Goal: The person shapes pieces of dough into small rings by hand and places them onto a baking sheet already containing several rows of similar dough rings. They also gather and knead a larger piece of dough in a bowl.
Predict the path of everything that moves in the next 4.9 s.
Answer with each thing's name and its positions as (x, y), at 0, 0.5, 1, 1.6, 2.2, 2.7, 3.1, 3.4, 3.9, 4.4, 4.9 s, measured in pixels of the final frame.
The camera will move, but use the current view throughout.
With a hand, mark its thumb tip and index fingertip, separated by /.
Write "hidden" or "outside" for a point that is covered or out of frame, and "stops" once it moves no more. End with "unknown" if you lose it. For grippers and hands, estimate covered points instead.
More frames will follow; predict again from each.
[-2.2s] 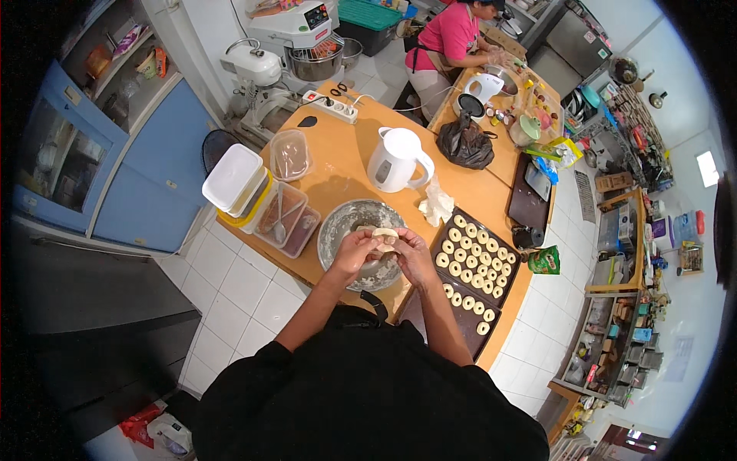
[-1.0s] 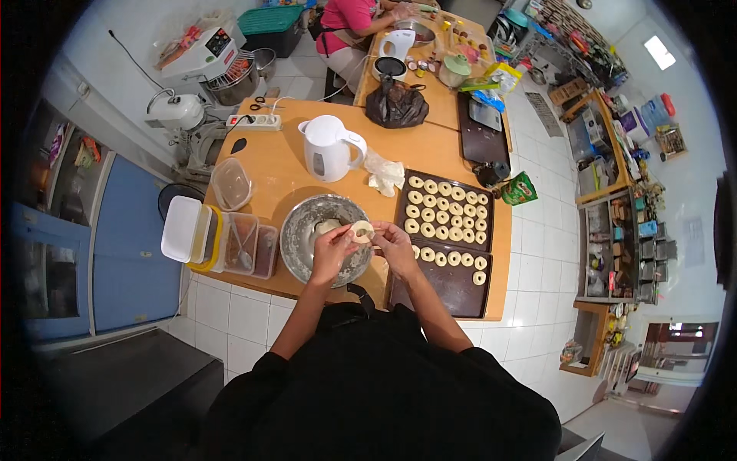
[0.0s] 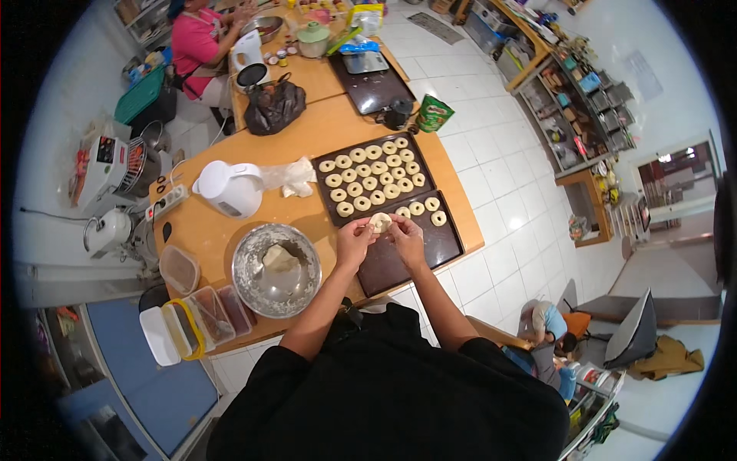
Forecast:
small dough ring: (380, 222) (422, 225) stops
left hand: (373, 223)/(375, 218) (412, 222)/(412, 220) (417, 223)/(416, 221) (413, 223)/(410, 220) (407, 218)/(407, 217) (382, 209)/(383, 205) (345, 216)/(346, 213) (308, 232)/(306, 226) (275, 258)/(268, 251) (271, 273)/(267, 268) (274, 271)/(269, 268)
right hand: (393, 220)/(391, 215) (426, 224)/(427, 220) (430, 225)/(431, 222) (425, 227)/(427, 225) (438, 222)/(441, 215) (418, 209)/(420, 203) (372, 207)/(370, 203) (326, 221)/(323, 218) (280, 264)/(279, 251) (285, 263)/(272, 241) (285, 260)/(274, 244)

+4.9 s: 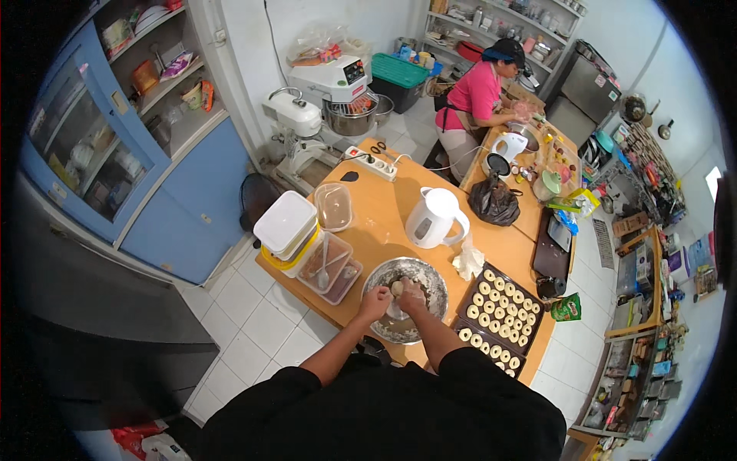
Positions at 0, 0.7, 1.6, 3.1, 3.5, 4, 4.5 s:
large lump of dough: (397, 288) (400, 289) (395, 277) (403, 285) (403, 275) (418, 276) (411, 288)
left hand: (391, 293)/(387, 287) (403, 283)/(391, 276) (404, 269)/(399, 269) (398, 258)/(417, 262) (390, 255)/(406, 260) (408, 254)/(416, 260) (407, 262)/(415, 267)
right hand: (399, 294)/(404, 277) (395, 290)/(404, 284) (398, 288)/(408, 268) (426, 262)/(439, 252) (401, 285)/(414, 276) (423, 276)/(426, 268) (429, 262)/(417, 271)

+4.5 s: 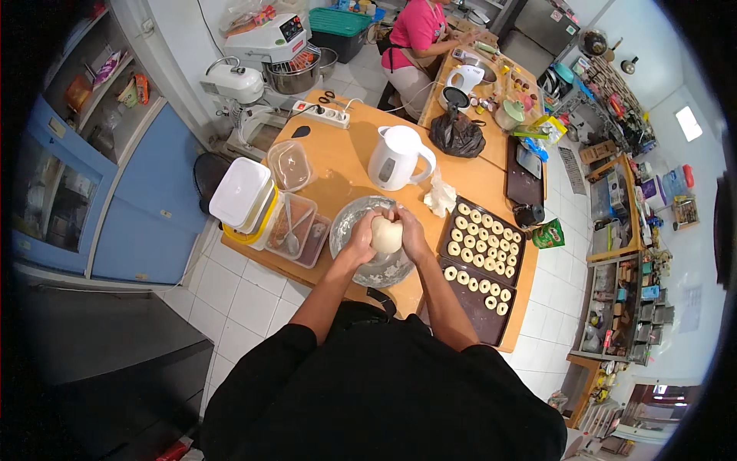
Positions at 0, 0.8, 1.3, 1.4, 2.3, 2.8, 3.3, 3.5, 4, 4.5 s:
large lump of dough: (386, 234) (380, 229) (372, 240) (380, 240) (369, 245) (367, 249) (374, 240) (367, 241) (370, 242) (371, 237)
left hand: (375, 207)/(386, 211) (363, 212)/(377, 218) (361, 230)/(361, 228) (352, 237)/(353, 238) (347, 266)/(347, 272) (342, 275)/(340, 271) (346, 265)/(347, 262) (343, 268)/(343, 264) (339, 261)/(338, 262) (340, 261)/(336, 260)
right hand: (399, 203)/(388, 215) (382, 227)/(387, 221) (381, 235)/(385, 229) (382, 237)/(389, 230) (359, 247)/(369, 258) (362, 238)/(367, 248) (364, 251)/(367, 258) (359, 263)/(372, 266) (364, 225)/(357, 235) (357, 261)/(369, 268)

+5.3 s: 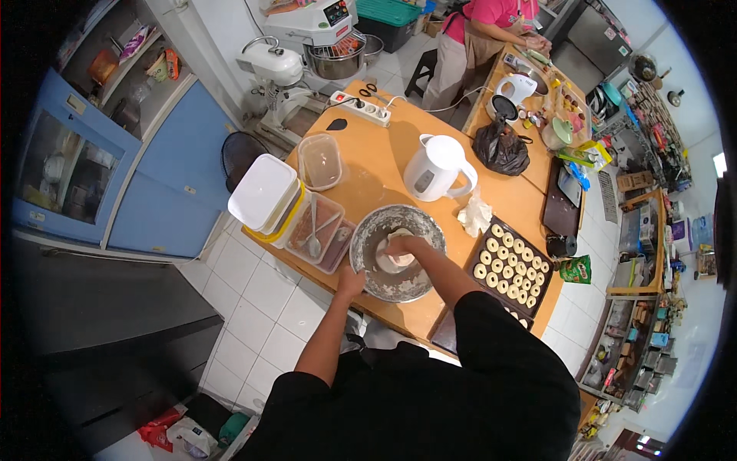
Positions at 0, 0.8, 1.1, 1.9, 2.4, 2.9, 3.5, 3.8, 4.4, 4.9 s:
large lump of dough: (400, 249) (416, 240) (396, 245) (396, 248) (394, 251) (393, 252) (397, 254) (399, 255) (403, 252) (406, 255)
left hand: (363, 266)/(359, 265) (359, 268)/(356, 266) (362, 266)/(360, 264) (362, 265)/(355, 265) (360, 263)/(353, 263) (360, 264)/(355, 263) (358, 259)/(351, 253) (360, 268)/(346, 261) (398, 264)/(389, 235) (400, 258)/(398, 247)
right hand: (380, 252)/(392, 252) (376, 254)/(380, 262) (379, 264)/(392, 276) (400, 238)/(398, 224) (398, 244)/(404, 237) (395, 241)/(403, 238) (403, 244)/(411, 235) (400, 248)/(407, 239) (397, 244)/(404, 237) (402, 249)/(405, 246)

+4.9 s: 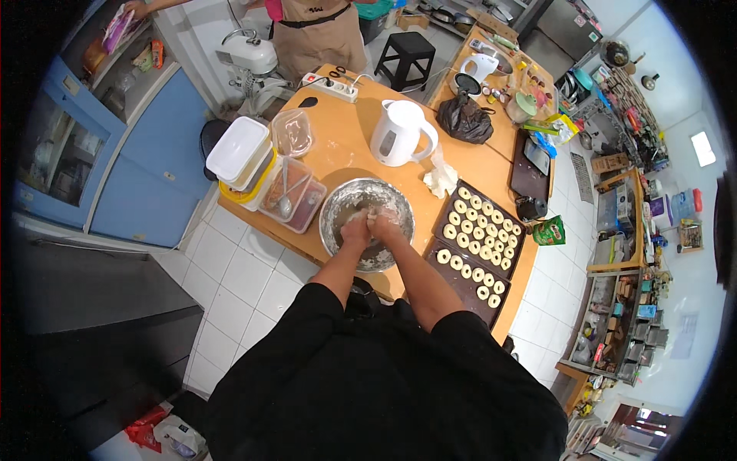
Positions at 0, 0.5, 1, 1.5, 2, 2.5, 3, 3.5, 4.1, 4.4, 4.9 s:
small piece of dough: hidden hidden hidden hidden (388, 234) (374, 228) (359, 221) (364, 219) (360, 210) (353, 204) (350, 209)
left hand: (368, 223)/(365, 213) (364, 220)/(359, 211) (369, 224)/(367, 208) (368, 224)/(366, 214) (368, 216)/(362, 209) (366, 196)/(387, 201) (364, 206)/(367, 209) (368, 199)/(372, 208) (358, 185)/(363, 200) (360, 188)/(363, 192) (357, 187)/(350, 209)
right hand: (370, 214)/(372, 212) (368, 222)/(369, 223) (369, 220)/(381, 218) (374, 221)/(375, 223) (393, 221)/(387, 226) (369, 219)/(370, 215) (394, 228)/(394, 219) (390, 219)/(387, 215) (402, 204)/(392, 203) (387, 211)/(385, 209) (403, 188)/(395, 187)

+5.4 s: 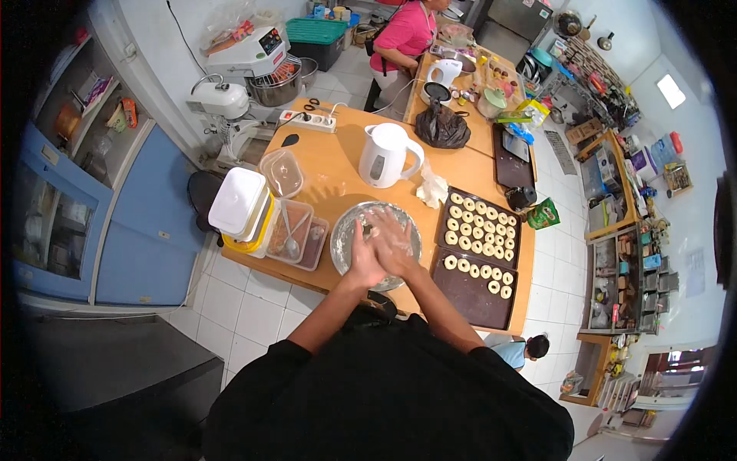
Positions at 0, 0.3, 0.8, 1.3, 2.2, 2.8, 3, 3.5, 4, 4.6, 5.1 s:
left hand: (360, 220)/(393, 213) (348, 223)/(380, 218) (384, 252)/(405, 238) (358, 244)/(387, 228) (360, 250)/(374, 227) (357, 245)/(378, 222) (347, 249)/(366, 225) (362, 244)/(388, 221) (359, 248)/(390, 226) (353, 238)/(382, 217) (347, 236)/(363, 212)
right hand: (373, 226)/(371, 205) (370, 237)/(366, 215) (363, 262)/(360, 230) (371, 260)/(365, 227) (374, 266)/(364, 238) (378, 253)/(367, 229) (375, 262)/(364, 234) (389, 243)/(379, 216) (392, 253)/(381, 229) (386, 242)/(371, 217) (379, 246)/(357, 222)

